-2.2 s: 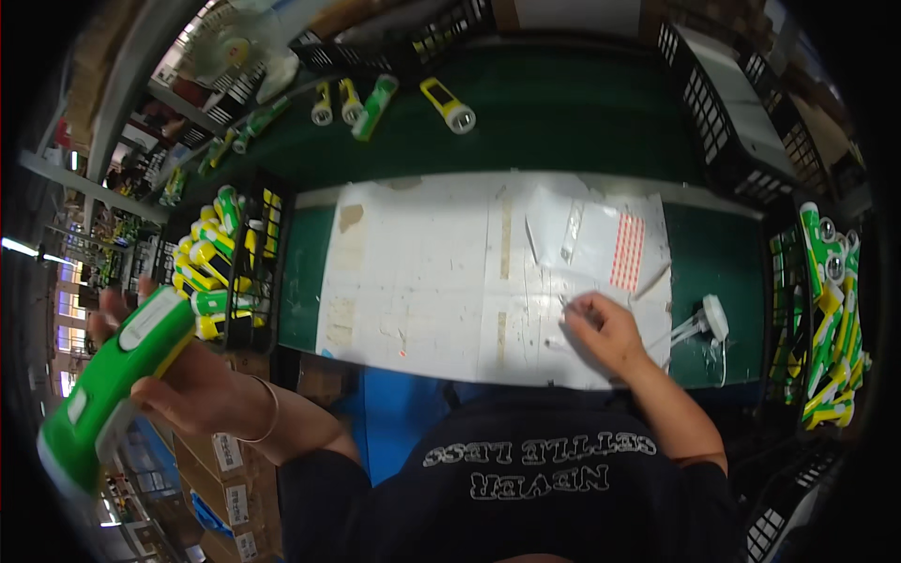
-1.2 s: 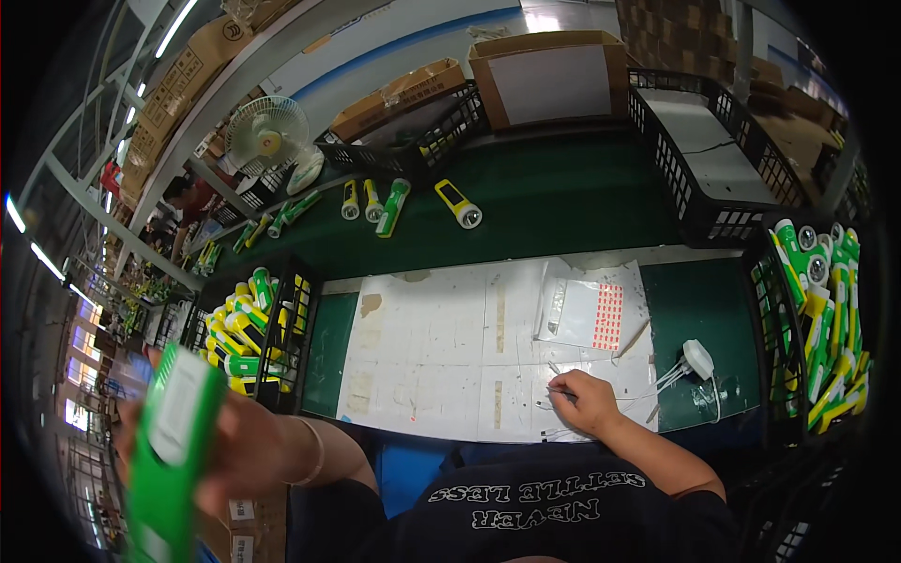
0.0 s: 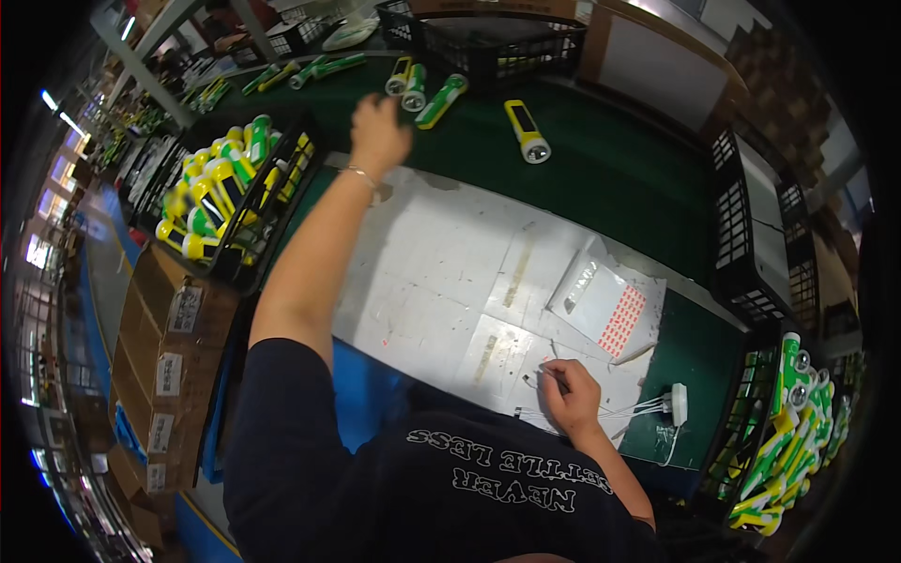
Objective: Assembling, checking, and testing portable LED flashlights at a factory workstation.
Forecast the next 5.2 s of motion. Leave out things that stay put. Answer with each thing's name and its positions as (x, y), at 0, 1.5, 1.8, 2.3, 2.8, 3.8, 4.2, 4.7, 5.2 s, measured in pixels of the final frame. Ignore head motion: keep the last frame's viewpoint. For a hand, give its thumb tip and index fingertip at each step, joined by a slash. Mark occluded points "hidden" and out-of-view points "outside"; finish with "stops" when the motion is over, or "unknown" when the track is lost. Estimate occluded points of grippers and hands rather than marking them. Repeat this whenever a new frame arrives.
green and yellow flashlight: (527, 131) (568, 345) (564, 354) (554, 350) (547, 365) (562, 333) (570, 339) (570, 344) (505, 296)
white charging cable: (608, 410) (608, 410) (608, 410) (608, 410) (599, 412) (577, 418) (579, 418) (579, 419) (577, 406)
thin metal pick tool: (552, 373) (579, 369) (554, 375) (559, 367) (603, 370) (584, 343) (585, 344) (585, 349) (582, 362)
left hand: (401, 131)/(393, 99) (576, 310)/(581, 319) (564, 306)/(578, 322) (569, 328)/(570, 315) (500, 368)/(518, 341) (540, 364)/(543, 316) (543, 364)/(552, 315) (541, 366)/(551, 321) (502, 322)/(524, 274)
right hand: (548, 376)/(550, 370) (581, 381)/(583, 378) (552, 388)/(563, 387) (539, 372)/(568, 385) (566, 392)/(583, 340) (573, 350)/(570, 350) (575, 353)/(573, 356) (571, 355)/(571, 358) (571, 365)/(575, 366)

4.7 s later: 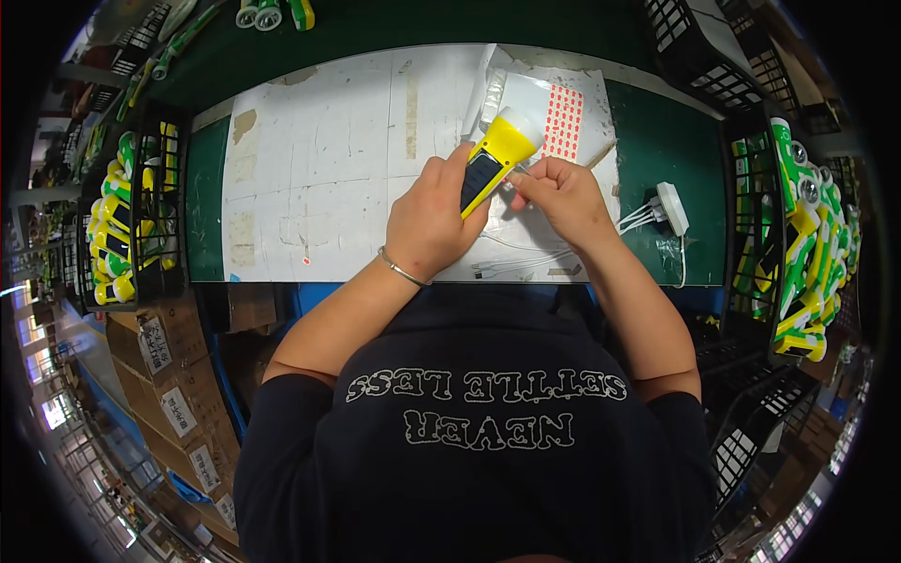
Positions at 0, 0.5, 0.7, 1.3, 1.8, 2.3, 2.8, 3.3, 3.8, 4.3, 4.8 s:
green and yellow flashlight: (493, 163) (367, 139) (377, 144) (80, 212) hidden hidden hidden hidden hidden hidden hidden
green and yellow flashlight: (301, 13) (301, 13) (301, 13) (301, 13) (301, 13) outside (428, 77) (466, 164) (470, 170) (509, 210) (509, 210)
white charging cable: (542, 253) (535, 236) (563, 240) stops
thin metal pick tool: (527, 167) (531, 185) (541, 180) (554, 182) (529, 191) (520, 220) (508, 234) (502, 259) (506, 258) hidden hidden
left hand: (481, 207)/(467, 149) (381, 171)/(398, 109) (386, 158)/(355, 107) (96, 209)/(97, 212) (116, 169)/(89, 175) (327, 7)/(309, 9) (448, 71)/(453, 63) (464, 128)/(491, 137) (465, 131)/(491, 144) (499, 112)/(531, 115) (546, 140)/(544, 122)
right hand: (511, 180)/(515, 185) (518, 193)/(527, 193) (522, 186)/(533, 177) (528, 183)/(532, 174) (509, 195)/(513, 186) (497, 228)/(501, 216) (489, 241)/(490, 231) (486, 270)/(487, 254) (487, 269)/(487, 256) (487, 289)/(476, 286) (466, 279)/(472, 294)

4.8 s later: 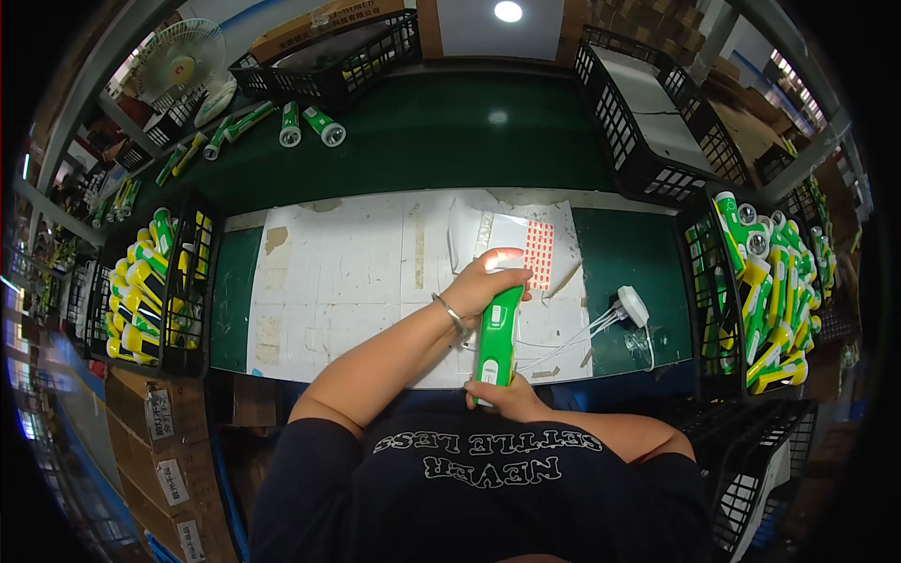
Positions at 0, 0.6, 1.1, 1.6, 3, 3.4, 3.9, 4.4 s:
green and yellow flashlight: (498, 327) (503, 334) (477, 300) (454, 282) (485, 355) (482, 338) (477, 322) (475, 316)
thin metal pick tool: hidden hidden (506, 319) (475, 406) hidden hidden hidden (539, 272)
left hand: (525, 269)/(524, 254) (506, 301)/(519, 302) (486, 276)/(486, 265) (446, 245)/(464, 243) (503, 372)/(522, 349) (502, 352)/(504, 321) (493, 296)/(502, 293) (482, 282)/(495, 288)
right hand: (465, 383)/(470, 396) (472, 377)/(472, 395) (517, 329)/(516, 332) (481, 402)/(503, 396) (521, 299)/(515, 293) (521, 290)/(511, 285) (546, 244)/(531, 263) (548, 260)/(533, 275)

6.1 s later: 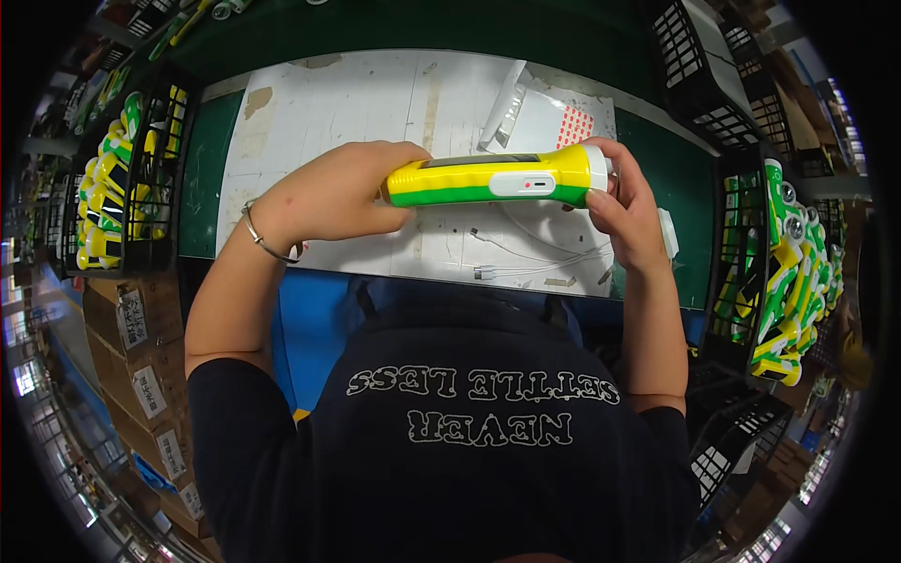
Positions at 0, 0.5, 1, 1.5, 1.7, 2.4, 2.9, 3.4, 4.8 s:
green and yellow flashlight: (496, 179) (457, 180) (493, 170) (440, 149) (416, 162) (86, 191) (122, 167) stops
green and yellow flashlight: outside outside outside outside outside outside outside (485, 5) (489, 173)
thin metal pick tool: hidden (502, 194) (548, 178) (548, 198) (551, 194) (541, 198) (507, 232) (511, 225) (497, 277)
left hand: (405, 221)/(428, 169) (465, 213)/(454, 162) (497, 214)/(487, 161) (441, 150)/(448, 126) (387, 164)/(448, 146) (113, 172)/(86, 173) (376, 0)/outside (510, 26)/(486, 0) (486, 136)/(512, 154)
right hand: (582, 199)/(579, 147) (499, 208)/(508, 194) (524, 192)/(521, 196) (526, 206)/(527, 212) (530, 202)/(535, 190) (522, 203)/(522, 183) (487, 242)/(484, 225) (489, 232)/(483, 221) (478, 291)/(475, 275)

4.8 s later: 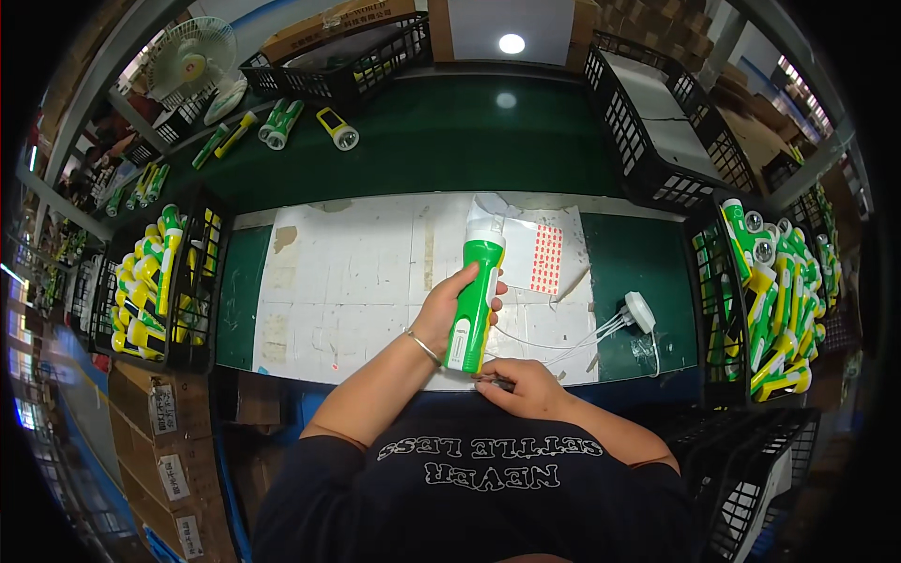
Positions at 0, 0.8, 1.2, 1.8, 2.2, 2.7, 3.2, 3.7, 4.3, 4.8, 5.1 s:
green and yellow flashlight: (474, 297) (483, 310) (461, 291) (475, 321) (477, 320) (455, 300) (486, 289) (483, 287) (492, 279) (176, 224) (145, 255)
white charging cable: (538, 343) (538, 343) (538, 343) (538, 343) (538, 343) (531, 359) (531, 359) (527, 360) (530, 360) (513, 338) (513, 338)
thin metal pick tool: (496, 379) (493, 335) (482, 410) (536, 286) (514, 299) (492, 312) (535, 286) (531, 282) (535, 278) (536, 294) (521, 302)
left hand: (473, 265)/(497, 275) (480, 269)/(497, 273) (442, 247)/(474, 253) (486, 297)/(486, 282) (438, 351)/(442, 319) (461, 341)/(449, 301) (486, 330)/(470, 283) (477, 325)/(463, 277) (482, 321)/(469, 275) (205, 233)/(178, 233) (168, 263)/(140, 262)
right hand: (481, 391)/(478, 379) (501, 338)/(510, 335) (491, 398)/(508, 394) (519, 293)/(541, 303) (528, 333)/(523, 277) (491, 327)/(497, 308) (511, 302)/(510, 302) (507, 298)/(508, 299) (508, 290)/(510, 292) (525, 303)/(526, 294) (508, 309)/(510, 297)

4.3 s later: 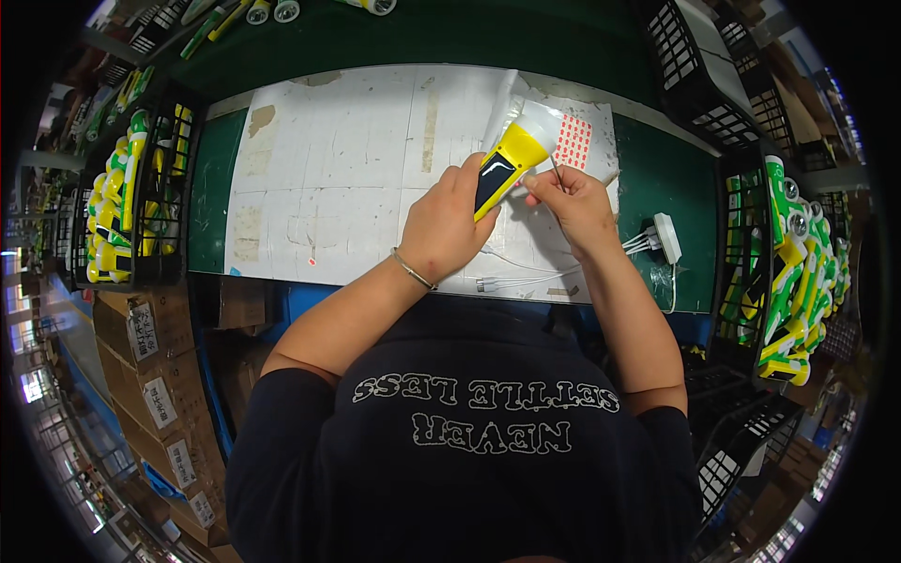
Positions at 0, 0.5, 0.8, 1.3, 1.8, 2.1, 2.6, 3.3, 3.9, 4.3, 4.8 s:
green and yellow flashlight: (510, 163) (142, 117) (115, 168) (124, 150) hidden hidden hidden hidden hidden hidden hidden
green and yellow flashlight: (369, 4) (369, 4) (369, 4) (369, 4) (369, 4) (369, 4) outside (470, 87) (485, 169) (496, 176) (490, 178)
white charging cable: (542, 267) (525, 239) stops
thin metal pick tool: (558, 173) (555, 191) (537, 198) (539, 196) (517, 177) (504, 202) (514, 221) (517, 235) (519, 269) (528, 234) (544, 210)
left hand: (489, 214)/(478, 158) (169, 128)/(142, 136) (137, 171)/(109, 179) (138, 158)/(113, 176) (124, 149)/(97, 158) (300, 19)/outside (412, 20)/outside (449, 45)/(492, 62) (486, 131)/(508, 149) (498, 136)/(516, 146) (475, 118)/(511, 137)
right hand: (524, 182)/(526, 184) (541, 200)/(543, 189) (521, 204)/(524, 190) (523, 203)/(525, 188) (496, 187)/(498, 173) (484, 211)/(484, 196) (493, 229)/(490, 219) (494, 244)/(490, 236) (499, 275)/(495, 264) (538, 248)/(528, 253) (499, 288)/(519, 284)

